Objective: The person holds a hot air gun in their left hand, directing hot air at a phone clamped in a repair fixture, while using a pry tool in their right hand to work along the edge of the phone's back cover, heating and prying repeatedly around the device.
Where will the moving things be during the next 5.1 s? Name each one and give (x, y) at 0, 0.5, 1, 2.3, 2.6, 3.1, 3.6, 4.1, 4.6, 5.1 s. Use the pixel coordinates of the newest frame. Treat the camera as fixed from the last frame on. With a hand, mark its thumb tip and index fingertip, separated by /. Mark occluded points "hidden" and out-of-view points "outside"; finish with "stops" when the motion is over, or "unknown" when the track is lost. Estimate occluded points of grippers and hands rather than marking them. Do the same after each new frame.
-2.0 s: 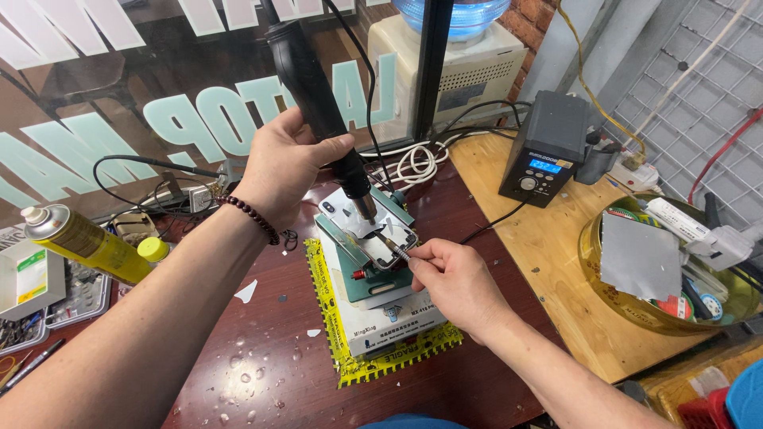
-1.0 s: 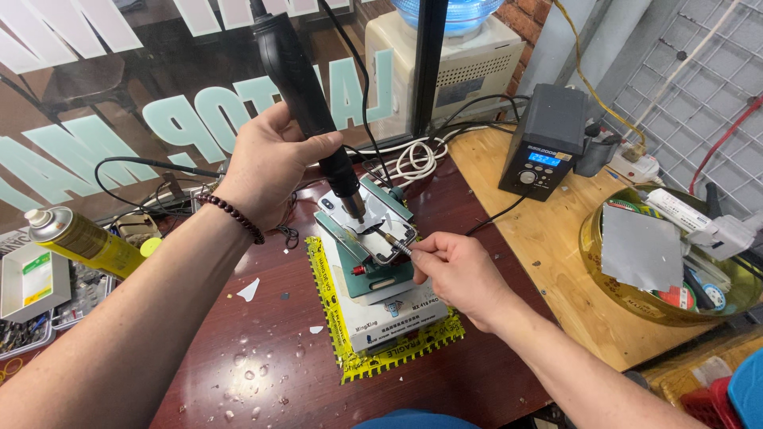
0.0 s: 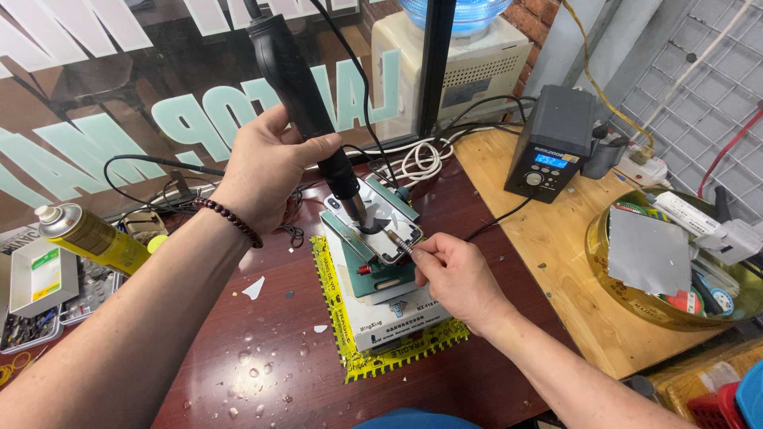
black hot air gun: (305, 105) (261, 123) (226, 181) (262, 205) (256, 206) (246, 220) (255, 197) (249, 212) (255, 208) (266, 208)
thin metal pry tool: (404, 248) (406, 233) (426, 208) (471, 223) (437, 174) (417, 147) (446, 222) (438, 240) (440, 242) (437, 211)
left hand: (334, 140)/(330, 116) (293, 156)/(292, 132) (252, 208)/(253, 190) (276, 228)/(279, 213) (271, 231)/(274, 212) (264, 240)/(265, 224) (274, 221)/(275, 204) (266, 230)/(267, 211) (273, 228)/(274, 209) (283, 230)/(283, 209)
right hand: (414, 255)/(408, 262) (412, 239)/(415, 246) (434, 215)/(436, 219) (453, 243)/(454, 250) (432, 191)/(433, 199) (413, 162)/(417, 174) (424, 246)/(426, 253) (425, 255)/(452, 270) (428, 257)/(446, 273) (448, 225)/(446, 221)

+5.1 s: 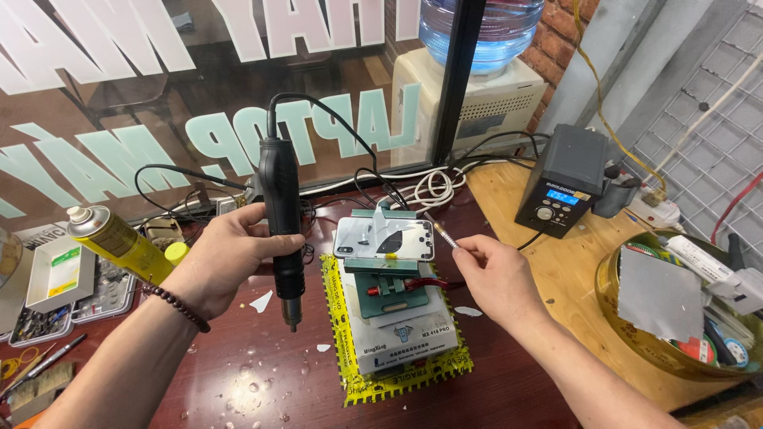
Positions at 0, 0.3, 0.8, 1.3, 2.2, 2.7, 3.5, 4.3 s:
black hot air gun: (283, 223) (288, 225) (290, 218) (337, 132) (356, 126) stops
thin metal pry tool: (447, 237) (430, 246) (446, 234) (431, 246) (424, 245) (425, 247) (433, 254) (431, 247)
left hand: (297, 245)/(299, 225) (302, 244)/(304, 228) (303, 233)/(307, 222) (363, 141)/(355, 134) (383, 145)/(374, 127) (383, 145)/(374, 127) (381, 144)/(370, 125) (381, 149)/(368, 129)
right hand: (457, 252)/(456, 248) (440, 259)/(439, 251) (461, 242)/(460, 236) (443, 260)/(438, 247) (430, 260)/(424, 256) (436, 258)/(433, 259) (442, 253)/(441, 256) (443, 250)/(440, 254)

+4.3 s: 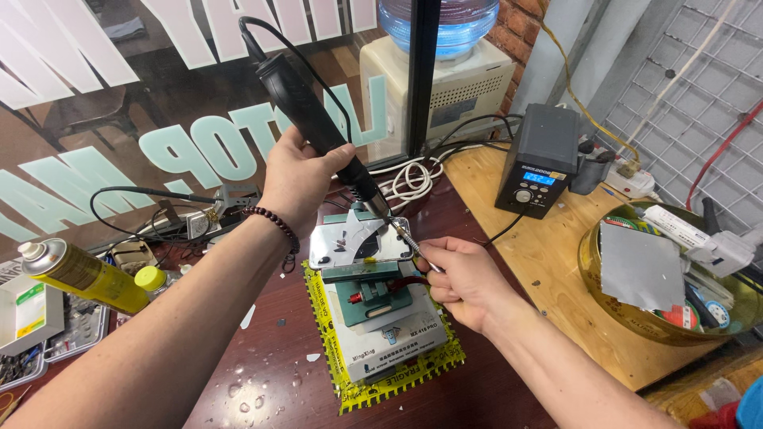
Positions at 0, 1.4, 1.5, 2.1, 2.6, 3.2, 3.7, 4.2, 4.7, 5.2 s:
black hot air gun: (320, 131) (275, 143) (283, 145) (289, 146) (285, 149) (277, 148) (255, 162) (286, 140) (297, 138) (298, 133)
thin metal pry tool: (412, 244) (436, 228) (432, 225) (415, 223) (414, 223) (409, 222) (410, 228) (403, 236) stops
left hand: (350, 150)/(335, 130) (301, 149)/(291, 142) (312, 148)/(301, 140) (322, 150)/(307, 145) (317, 157)/(305, 155) (310, 157)/(296, 156) (290, 170)/(276, 164) (319, 156)/(306, 141) (329, 154)/(319, 141) (331, 152)/(320, 136)
right hand: (424, 246)/(422, 250) (452, 235)/(449, 226) (453, 230)/(447, 221) (442, 223)/(428, 216) (439, 224)/(428, 219) (432, 222)/(420, 216) (428, 236)/(421, 230) (423, 246)/(419, 244) stops

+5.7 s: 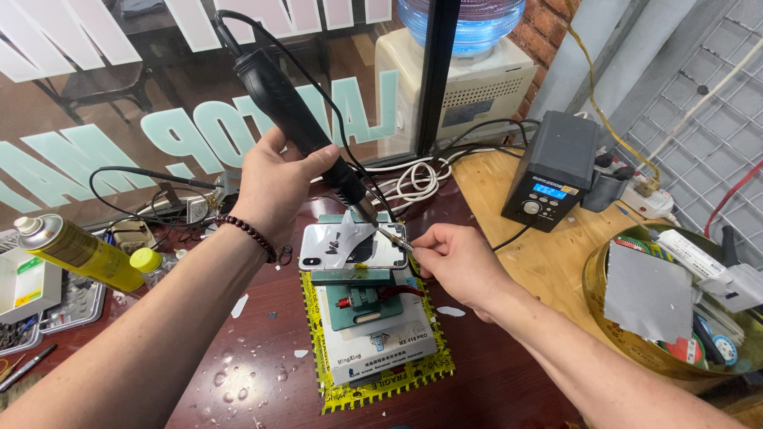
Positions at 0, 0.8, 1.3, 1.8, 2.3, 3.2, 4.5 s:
black hot air gun: (302, 131) (273, 131) (256, 140) (263, 139) (262, 146) (263, 139) (260, 145)
thin metal pry tool: (402, 243) (406, 247) (404, 241) (401, 239) (421, 221) (411, 238) (409, 233)
left hand: (332, 151)/(324, 134) (306, 149)/(296, 134) (289, 156)/(281, 146) (295, 158)/(287, 146) (294, 164)/(286, 153) (298, 155)/(287, 140) (297, 162)/(281, 151)
right hand: (414, 252)/(409, 254) (421, 257)/(419, 259) (421, 249)/(419, 252) (416, 246)/(416, 247) (431, 233)/(430, 236) (424, 250)/(424, 244) (424, 243)/(421, 243)

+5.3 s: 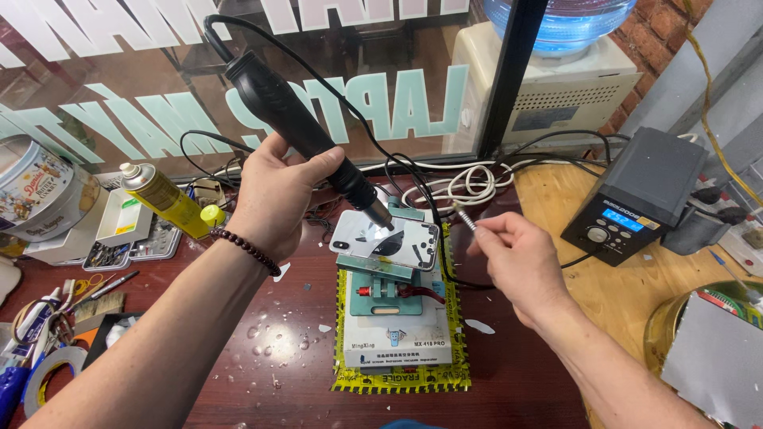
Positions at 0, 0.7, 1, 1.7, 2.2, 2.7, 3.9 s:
black hot air gun: (303, 133) (310, 131) (313, 129) (317, 131) (313, 123) (325, 123) (308, 123)
thin metal pry tool: (466, 219) (438, 242) (433, 247) (432, 247) (432, 244) (429, 237) (426, 235)
left hand: (337, 154)/(325, 141) (343, 153)/(331, 137) (348, 150)/(335, 133) (349, 152)/(337, 139) (346, 141)/(335, 126) (356, 147)/(345, 128) (342, 143)/(330, 126)
right hand: (472, 235)/(467, 236) (459, 251)/(460, 251) (452, 256)/(453, 254) (448, 257)/(449, 256) (450, 254)/(450, 251) (446, 244)/(448, 247) (443, 241)/(442, 247)

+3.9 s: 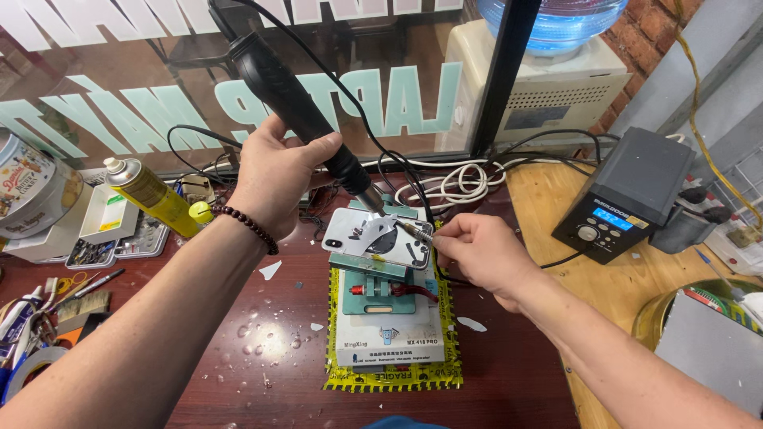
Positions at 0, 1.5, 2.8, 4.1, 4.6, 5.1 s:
black hot air gun: (302, 118) (288, 123) (299, 126) (244, 157) (269, 174) (269, 181)
thin metal pry tool: (420, 234) (416, 239) (419, 235) (451, 229) (475, 261) (469, 191)
white phone with cracked back: (377, 238) (377, 238) (377, 238) (377, 238) (377, 238) (395, 234)
left hand: (336, 139)/(324, 122) (322, 143)/(311, 131) (332, 145)/(320, 131) (271, 176)/(261, 163) (291, 192)/(286, 177) (288, 202)/(289, 186)
right hand: (436, 239)/(435, 245) (427, 250)/(429, 244) (434, 240)/(434, 237) (463, 245)/(462, 247) (448, 287)/(459, 293) (459, 204)/(468, 210)

